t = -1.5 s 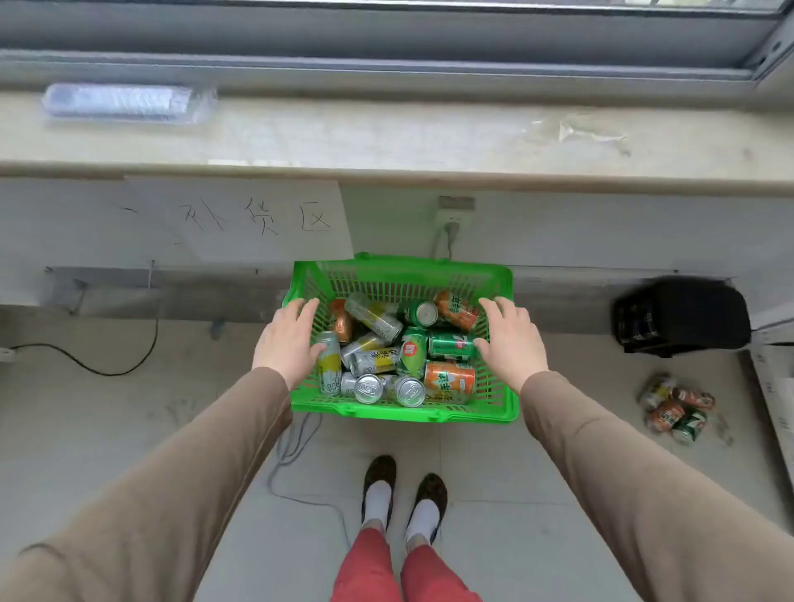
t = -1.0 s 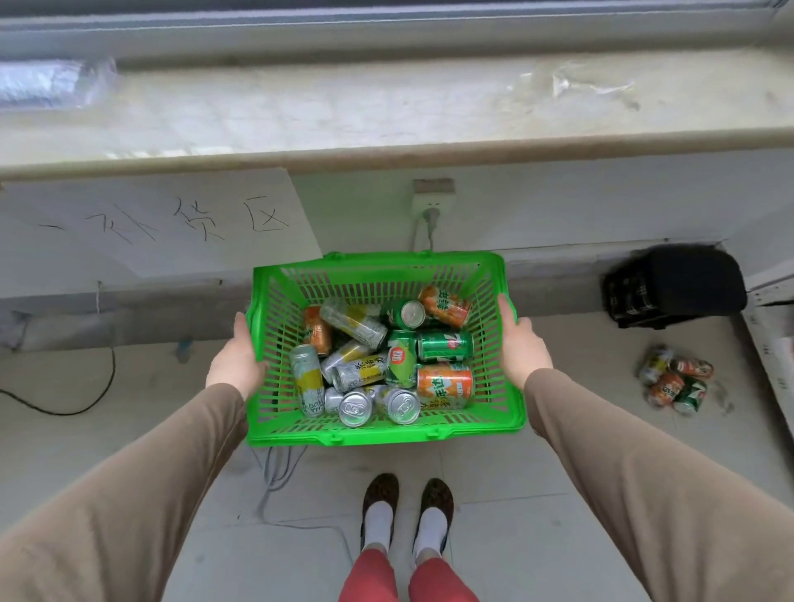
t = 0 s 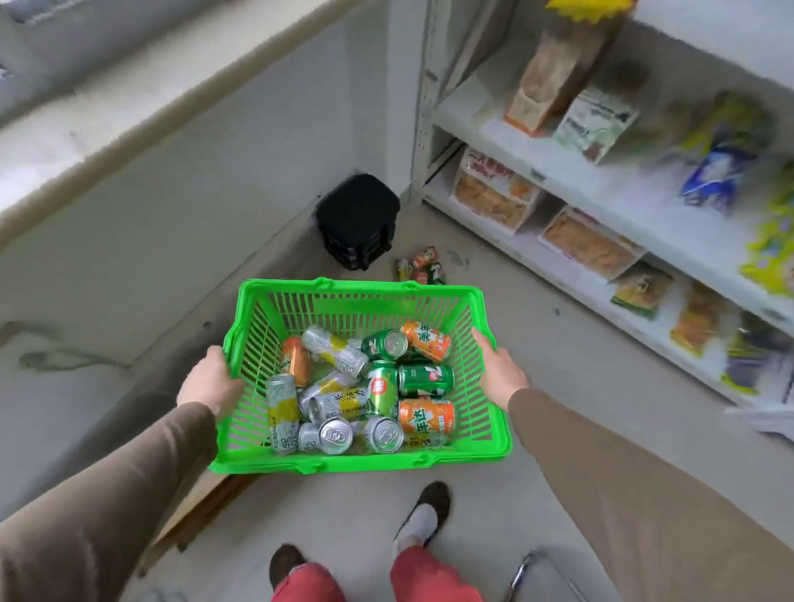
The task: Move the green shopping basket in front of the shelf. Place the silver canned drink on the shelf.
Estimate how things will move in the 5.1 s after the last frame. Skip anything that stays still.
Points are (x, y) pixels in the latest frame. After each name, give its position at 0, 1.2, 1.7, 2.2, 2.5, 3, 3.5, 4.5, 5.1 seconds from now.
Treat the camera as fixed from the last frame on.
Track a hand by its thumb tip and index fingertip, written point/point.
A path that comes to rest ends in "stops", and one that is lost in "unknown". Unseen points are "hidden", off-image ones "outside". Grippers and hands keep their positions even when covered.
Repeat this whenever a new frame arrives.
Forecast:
green shopping basket: (362, 376) (551, 300) stops
silver can with yellow band: (381, 434) (381, 434) (381, 434) (522, 342) (537, 332) (634, 210) outside outside outside
left hand: (235, 383)/(222, 370) (486, 274)/(486, 269) (505, 284)/(507, 253) (529, 323)/(525, 313) (528, 330)/(537, 315) (610, 220)/(614, 185) outside outside outside
right hand: (499, 374)/(475, 324) (610, 346)/(609, 323) (584, 332)/(596, 308) (522, 337)/(532, 331) (538, 328)/(549, 322) (657, 181)/(674, 179) outside outside outside

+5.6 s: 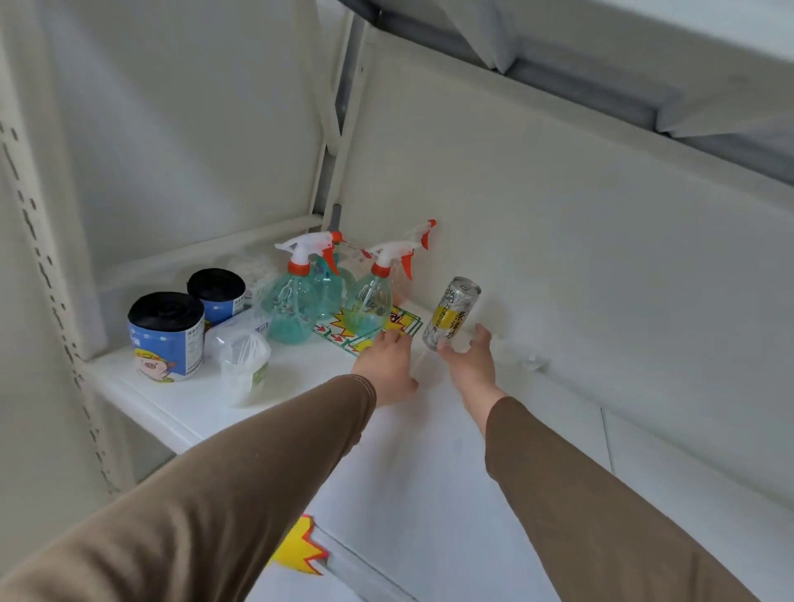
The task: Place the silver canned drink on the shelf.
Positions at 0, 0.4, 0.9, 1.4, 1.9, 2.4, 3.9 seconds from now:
silver can with yellow band: outside outside outside outside outside outside (507, 431)
left hand: (415, 381)/(407, 337) (388, 489)/(378, 413) outside outside outside outside (477, 486)/(457, 411)
right hand: (439, 341)/(477, 325) (415, 472)/(442, 410) outside outside outside outside (500, 409)/(525, 385)

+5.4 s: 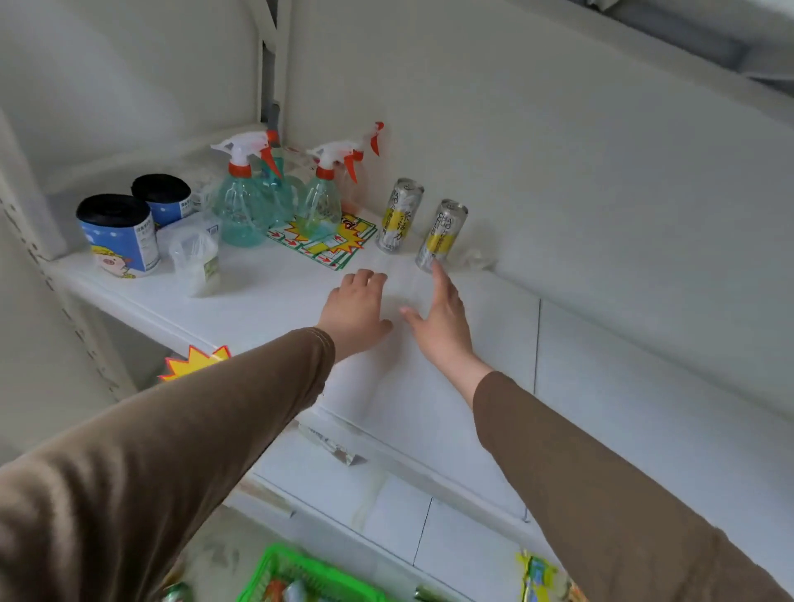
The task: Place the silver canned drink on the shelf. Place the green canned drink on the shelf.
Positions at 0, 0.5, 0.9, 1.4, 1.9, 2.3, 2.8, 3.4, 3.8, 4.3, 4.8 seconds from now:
green 7UP can: outside outside outside outside outside outside outside (481, 403) (492, 321) (487, 275) (486, 266)
left hand: (389, 320)/(381, 273) (328, 529)/(333, 454) outside outside outside outside outside (454, 444)/(434, 358) (465, 368)/(447, 308) (464, 330)/(454, 282) (452, 317)/(442, 273)
right hand: (403, 307)/(436, 263) (365, 519)/(392, 457) outside outside outside outside outside (463, 376)/(490, 378) (475, 317)/(506, 305) (472, 286)/(493, 283) (471, 281)/(494, 275)

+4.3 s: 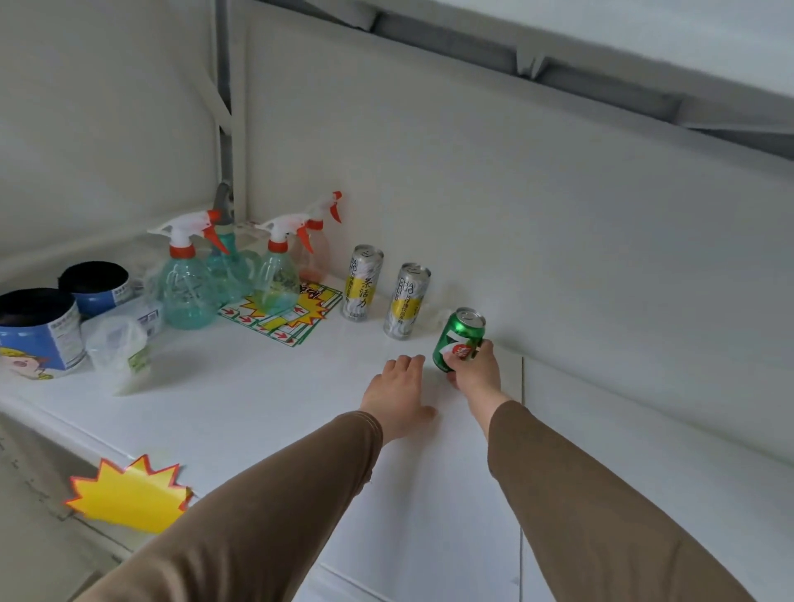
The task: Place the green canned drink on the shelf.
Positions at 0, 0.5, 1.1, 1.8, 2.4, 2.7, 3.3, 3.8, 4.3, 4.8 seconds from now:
green 7UP can: (458, 340) (456, 330) (459, 323) stops
green 7UP can: outside outside outside outside outside outside outside outside outside (444, 426)
left hand: (435, 406)/(420, 351) (421, 392)/(408, 342) (387, 502)/(380, 426) outside outside outside outside outside outside (432, 502)/(404, 418)
right hand: (443, 353)/(467, 347) (442, 347)/(467, 338) (417, 490)/(439, 433) outside outside outside outside outside outside (429, 436)/(461, 381)

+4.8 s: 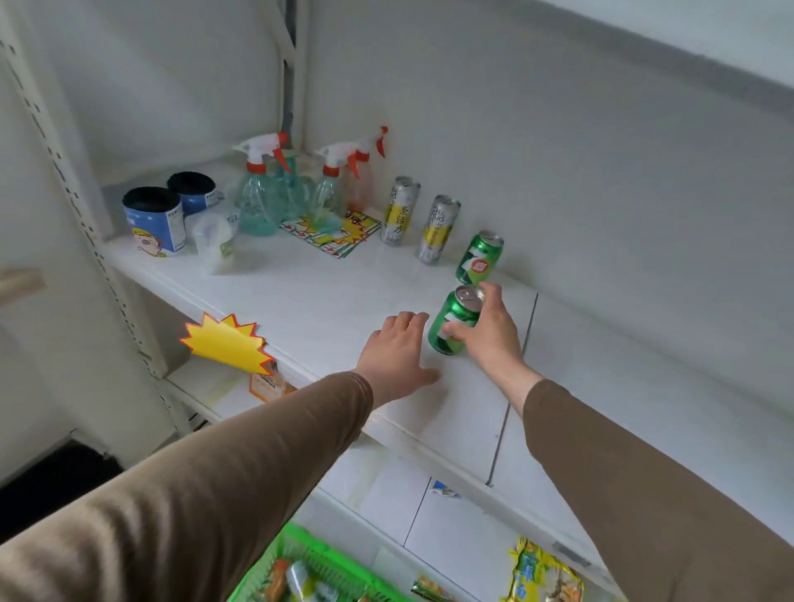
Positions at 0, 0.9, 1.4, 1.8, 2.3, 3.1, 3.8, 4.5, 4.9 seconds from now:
green 7UP can: (455, 320) (469, 273) stops
green 7UP can: outside outside outside outside outside outside outside (392, 572) (449, 403)
left hand: (439, 369)/(424, 310) (440, 326)/(431, 280) (420, 358)/(405, 305) (357, 483)/(351, 416) outside outside outside outside/(350, 504) (405, 442)/(395, 358)
right hand: (443, 327)/(474, 289) (459, 274)/(486, 258) (436, 342)/(472, 302) (377, 475)/(405, 420) outside outside outside (379, 587)/(415, 519) (438, 401)/(465, 358)

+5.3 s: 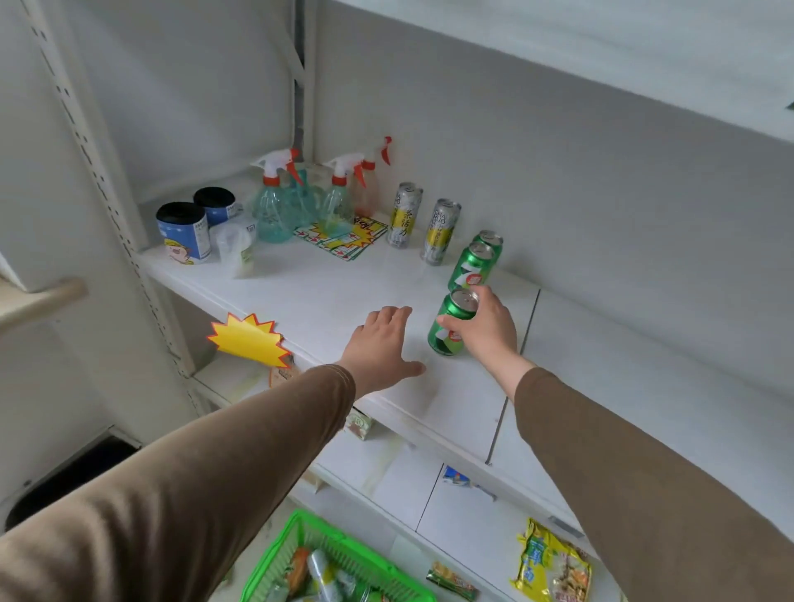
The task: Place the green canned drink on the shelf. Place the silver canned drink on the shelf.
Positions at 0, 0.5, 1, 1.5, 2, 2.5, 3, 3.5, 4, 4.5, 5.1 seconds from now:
green 7UP can: (453, 323) (458, 298) (458, 286) stops
silver can with yellow band: (325, 577) (325, 577) (325, 577) (325, 577) (325, 577) (325, 577) (325, 577) (325, 577) (317, 571) (308, 479) (370, 301)
left hand: (426, 363)/(408, 303) (437, 344)/(424, 292) (433, 336)/(422, 287) (421, 358)/(408, 307) (353, 461)/(345, 397) outside/(282, 565) outside/(290, 588) outside/(294, 581) outside/(280, 573) (246, 551)/(239, 467) (328, 352)/(316, 291)
right hand: (438, 316)/(467, 296) (441, 313)/(471, 299) (440, 302)/(467, 291) (434, 330)/(473, 308) (371, 453)/(395, 408) outside/(354, 575) outside/(347, 594) outside/(337, 584) (312, 592)/(331, 567) (281, 502)/(319, 465) (354, 284)/(383, 269)

